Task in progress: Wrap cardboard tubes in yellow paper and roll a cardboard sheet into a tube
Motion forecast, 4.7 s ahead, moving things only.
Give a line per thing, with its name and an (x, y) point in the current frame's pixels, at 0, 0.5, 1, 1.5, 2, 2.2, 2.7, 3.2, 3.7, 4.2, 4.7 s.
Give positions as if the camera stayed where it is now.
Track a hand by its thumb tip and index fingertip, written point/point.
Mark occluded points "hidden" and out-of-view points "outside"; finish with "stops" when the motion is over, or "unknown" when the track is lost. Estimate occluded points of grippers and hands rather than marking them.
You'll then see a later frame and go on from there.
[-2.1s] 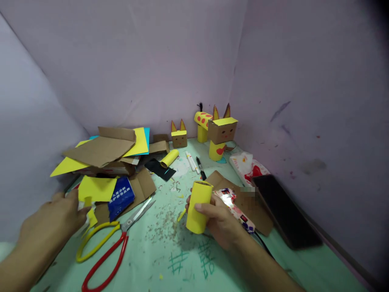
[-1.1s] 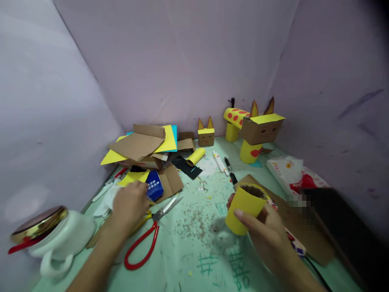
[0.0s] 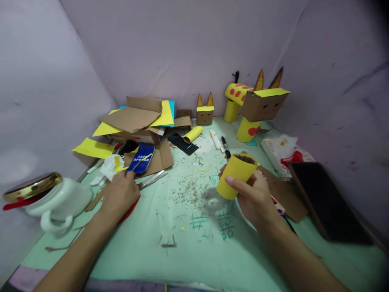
wider yellow-wrapped cardboard tube: (236, 176) (238, 177) (198, 194) (190, 194) (181, 184) (179, 182) (190, 185) (190, 185) (191, 186) (190, 188) (186, 185)
narrower yellow-wrapped cardboard tube: (193, 134) (193, 134) (193, 134) (193, 134) (194, 131) (203, 155) (208, 184) (213, 183) (211, 187) (210, 184) (208, 182)
left hand: (135, 182)/(135, 181) (201, 200)/(201, 178) (181, 206)/(186, 179) (194, 205)/(194, 190) (183, 191)/(179, 177) (186, 188)/(181, 176) (199, 201)/(194, 184) (196, 197)/(195, 181) (196, 197)/(195, 186) (197, 199)/(196, 187) (194, 198)/(195, 186)
right hand: (226, 176)/(228, 167) (228, 177)/(229, 167) (187, 209)/(189, 186) (191, 131)/(194, 130) (186, 128)/(190, 127) (191, 164)/(193, 150) (201, 203)/(201, 185) (207, 202)/(207, 181) (208, 205)/(205, 190) (206, 207)/(205, 189) (203, 207)/(204, 185)

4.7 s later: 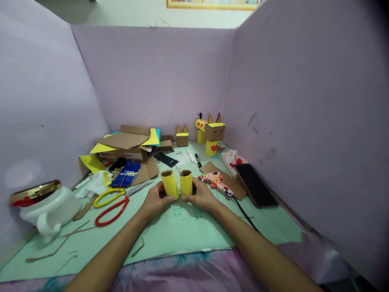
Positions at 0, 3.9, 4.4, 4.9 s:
right hand: (183, 200)/(183, 185) (186, 184)/(180, 185) (185, 189)/(184, 181) (190, 183)/(188, 176)

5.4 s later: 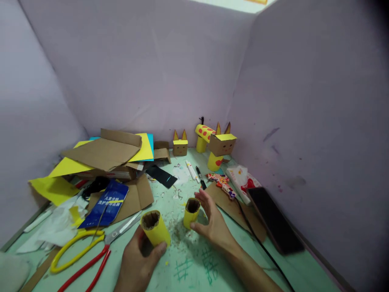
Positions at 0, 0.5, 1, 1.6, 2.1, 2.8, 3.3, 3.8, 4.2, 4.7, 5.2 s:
wider yellow-wrapped cardboard tube: (156, 230) (169, 213) (169, 216) (166, 214) (164, 214) (164, 218) (159, 214) stops
narrower yellow-wrapped cardboard tube: (191, 213) (186, 215) (187, 215) (187, 210) (184, 211) (185, 212) (186, 210) stops
left hand: (164, 238)/(154, 225) (172, 224)/(168, 210) (168, 231)/(164, 209) (167, 229)/(167, 211) (173, 227)/(169, 211) (173, 226)/(171, 212) (168, 221)/(165, 210) stops
right hand: (190, 225)/(197, 191) (183, 225)/(182, 207) (180, 228)/(182, 209) (181, 224)/(181, 207) (180, 230)/(180, 214) (183, 234)/(182, 211) (185, 228)/(182, 210) (186, 228)/(182, 210) (186, 227)/(182, 210) (186, 227)/(183, 212) (186, 228)/(183, 213)

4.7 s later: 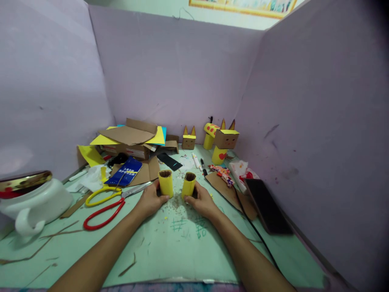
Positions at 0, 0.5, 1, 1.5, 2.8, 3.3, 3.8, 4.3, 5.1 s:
wider yellow-wrapped cardboard tube: (166, 183) (166, 183) (170, 188) (170, 188) hidden hidden (162, 184) (163, 184) (137, 189)
narrower yellow-wrapped cardboard tube: (188, 185) (188, 185) (186, 187) (186, 187) (183, 192) stops
small cardboard animal head with pointed ears: (189, 142) (189, 142) (189, 142) (189, 142) (187, 142) (188, 139) (198, 155) (192, 162) (184, 167)
right hand: (185, 198)/(184, 187) (185, 198)/(184, 187) (184, 199)/(182, 185) (183, 200)/(182, 187) (187, 135)/(191, 134) (187, 131)/(192, 128) (202, 158)/(210, 131) (195, 165)/(204, 138) (185, 172)/(196, 143)

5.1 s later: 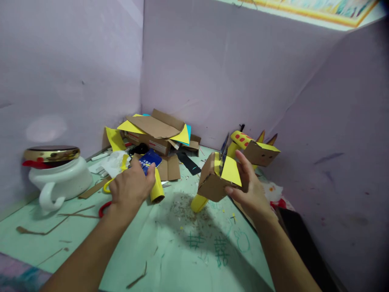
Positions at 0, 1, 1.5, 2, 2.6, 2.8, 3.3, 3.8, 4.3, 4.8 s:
wider yellow-wrapped cardboard tube: (156, 186) (185, 187) (186, 189) (188, 191) (187, 192) (188, 195) (189, 195) (186, 192) (194, 207) (209, 205)
narrower yellow-wrapped cardboard tube: (199, 203) (199, 203) (199, 203) (199, 203) (200, 197) (200, 203) (202, 201) (201, 198) (188, 187) (187, 192)
small cardboard animal head with pointed ears: (219, 178) (220, 177) (219, 176) (230, 160) (196, 162) stops
left hand: (154, 167)/(142, 168) (185, 197)/(187, 184) unknown
right hand: (223, 185)/(235, 152) (221, 185)/(234, 151) (221, 184)/(232, 151) (229, 155)/(247, 143) (203, 206)/(209, 182) (201, 202)/(203, 188) (206, 204)/(207, 185) (204, 201)/(207, 184) (202, 202)/(202, 182) (216, 203)/(209, 189)

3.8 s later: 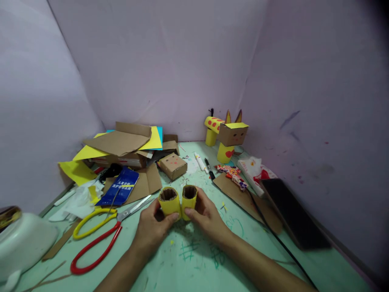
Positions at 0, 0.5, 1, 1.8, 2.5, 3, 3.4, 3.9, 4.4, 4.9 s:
wider yellow-wrapped cardboard tube: (170, 203) (179, 217) (191, 211) (191, 202) (190, 205) stops
narrower yellow-wrapped cardboard tube: (189, 201) (175, 194) (173, 201) (176, 206) (175, 205) (178, 207) stops
left hand: (178, 212)/(172, 203) (188, 227)/(185, 211) (184, 225)/(180, 200) (180, 217)/(169, 191) (182, 217)/(173, 197) (187, 217)/(179, 201) unknown
right hand: (185, 209)/(184, 188) (185, 210)/(180, 188) (192, 211)/(186, 195) (193, 205)/(184, 193) (192, 219)/(183, 197) (186, 215)/(184, 203) (186, 216)/(181, 199) (184, 220)/(181, 201) (185, 216)/(182, 200) (188, 202)/(183, 202)

